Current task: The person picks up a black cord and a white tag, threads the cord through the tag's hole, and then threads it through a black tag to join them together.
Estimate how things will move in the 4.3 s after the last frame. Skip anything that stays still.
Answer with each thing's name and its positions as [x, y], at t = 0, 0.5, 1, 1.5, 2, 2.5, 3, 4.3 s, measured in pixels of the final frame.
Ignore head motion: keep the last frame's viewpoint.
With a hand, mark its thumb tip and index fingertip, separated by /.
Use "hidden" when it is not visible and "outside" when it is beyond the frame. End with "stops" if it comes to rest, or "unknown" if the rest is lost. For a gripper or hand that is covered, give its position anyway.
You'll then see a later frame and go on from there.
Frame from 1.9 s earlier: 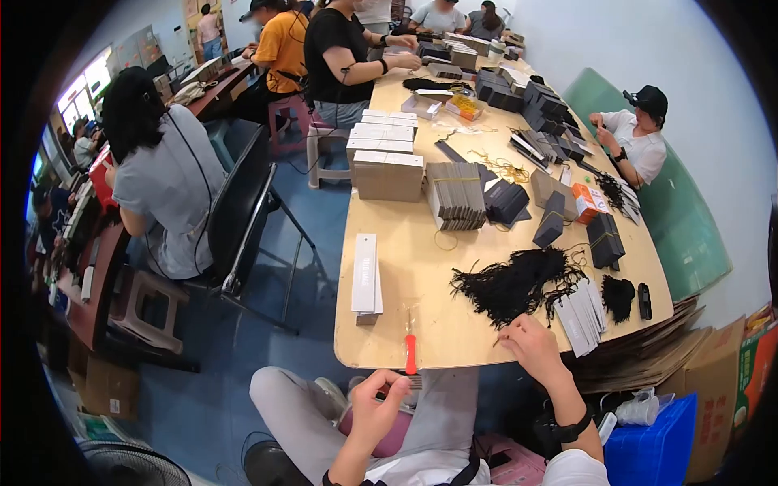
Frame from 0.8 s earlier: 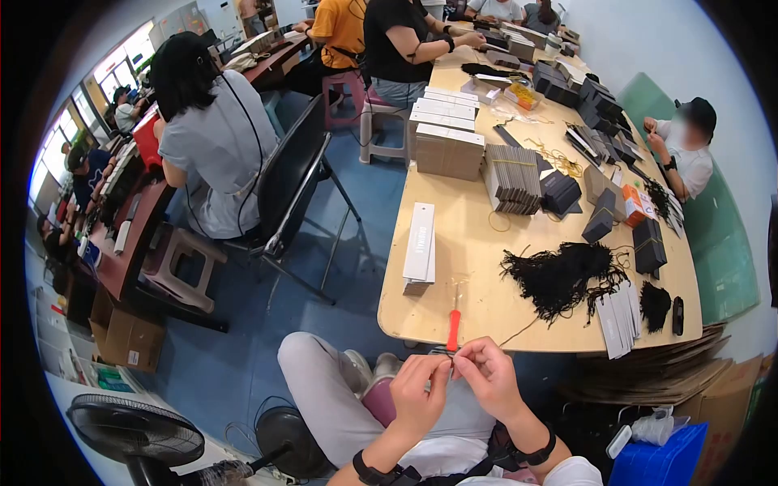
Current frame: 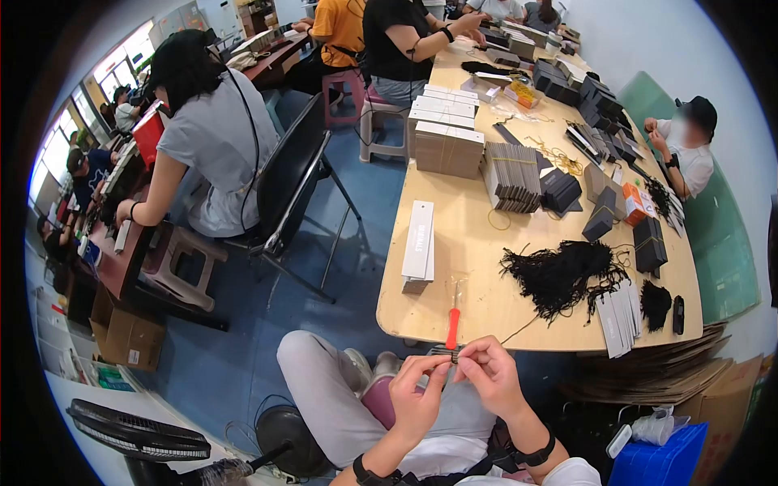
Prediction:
black cord: [511, 337] [510, 339] [489, 348] [462, 367] [450, 382] [456, 401] [450, 399] [458, 407]
white tag: [438, 354] [440, 356] [420, 374] hidden hidden hidden hidden hidden
left hand: [446, 365]/[445, 357] [449, 367]/[438, 357] [443, 368]/[435, 369] [462, 385]/[462, 382] [444, 388]/[449, 387] [454, 410]/[453, 409] [451, 396]/[450, 392] [458, 413]/[459, 411]
right hand: [461, 362]/[462, 354] [461, 363]/[461, 360] [550, 326]/[537, 318] [470, 368]/[474, 363] [463, 405]/[469, 401] [471, 408]/[463, 396] [463, 398]/[466, 391] [465, 410]/[463, 398]

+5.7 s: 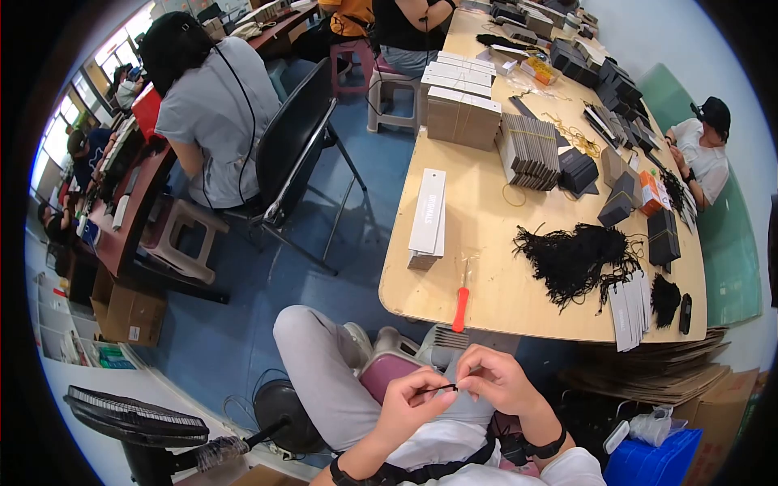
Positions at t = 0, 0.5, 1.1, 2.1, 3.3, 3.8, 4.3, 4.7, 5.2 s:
black cord: [447, 388] [439, 382] [430, 371] [434, 373] [441, 363] [451, 371] [452, 387] [476, 368] [478, 365]
white tag: hidden hidden hidden hidden hidden hidden [482, 385] [526, 367] [535, 360]
left hand: [452, 397]/[451, 388] [434, 389]/[440, 383] [435, 376]/[432, 370] [431, 372]/[430, 365] [437, 362]/[438, 359] [444, 367]/[450, 367] [440, 384]/[440, 374] [436, 372]/[442, 362] [446, 370]/[442, 357]
right hand: [459, 382]/[461, 378] [446, 384]/[453, 375] [445, 378]/[447, 371] [446, 376]/[448, 368] [451, 364]/[450, 356] [446, 376]/[445, 358] [462, 390]/[466, 385] [508, 371]/[512, 368] [512, 363]/[516, 364]

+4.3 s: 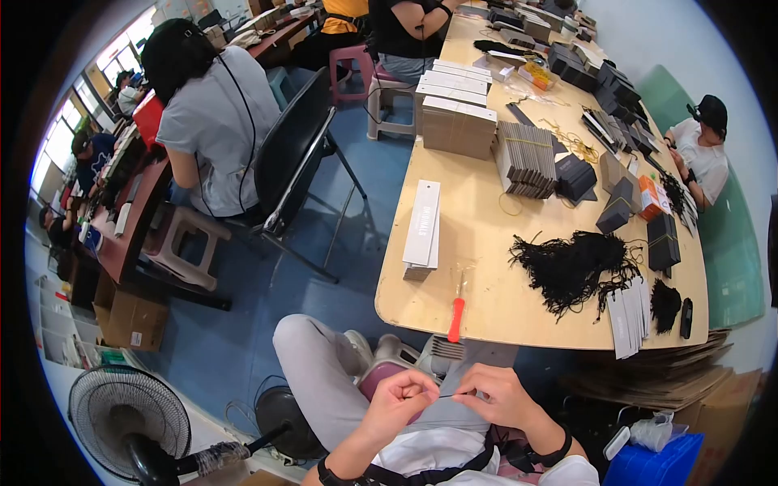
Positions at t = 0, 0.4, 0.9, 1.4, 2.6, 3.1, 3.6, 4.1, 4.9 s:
black cord: [446, 396] [471, 378] [474, 374] [468, 368] [448, 377] [448, 374] [450, 387] [457, 405] [432, 383]
white tag: [477, 395] [521, 376] [531, 369] [503, 368] [473, 381] [475, 382] [471, 401] hidden hidden
left hand: [435, 393]/[434, 384] [431, 382]/[437, 371] [442, 379]/[437, 367] [438, 371]/[442, 360] [445, 381]/[440, 374] [447, 379]/[441, 374] [452, 409]/[449, 403] [451, 412]/[452, 405] [458, 415]/[460, 408]
right hand: [457, 400]/[460, 394] [502, 381]/[507, 378] [508, 372]/[512, 373] [492, 371]/[493, 371] [464, 382]/[464, 383] [468, 384]/[466, 383] [465, 399]/[468, 394] [453, 405]/[459, 399] [438, 424]/[431, 403]

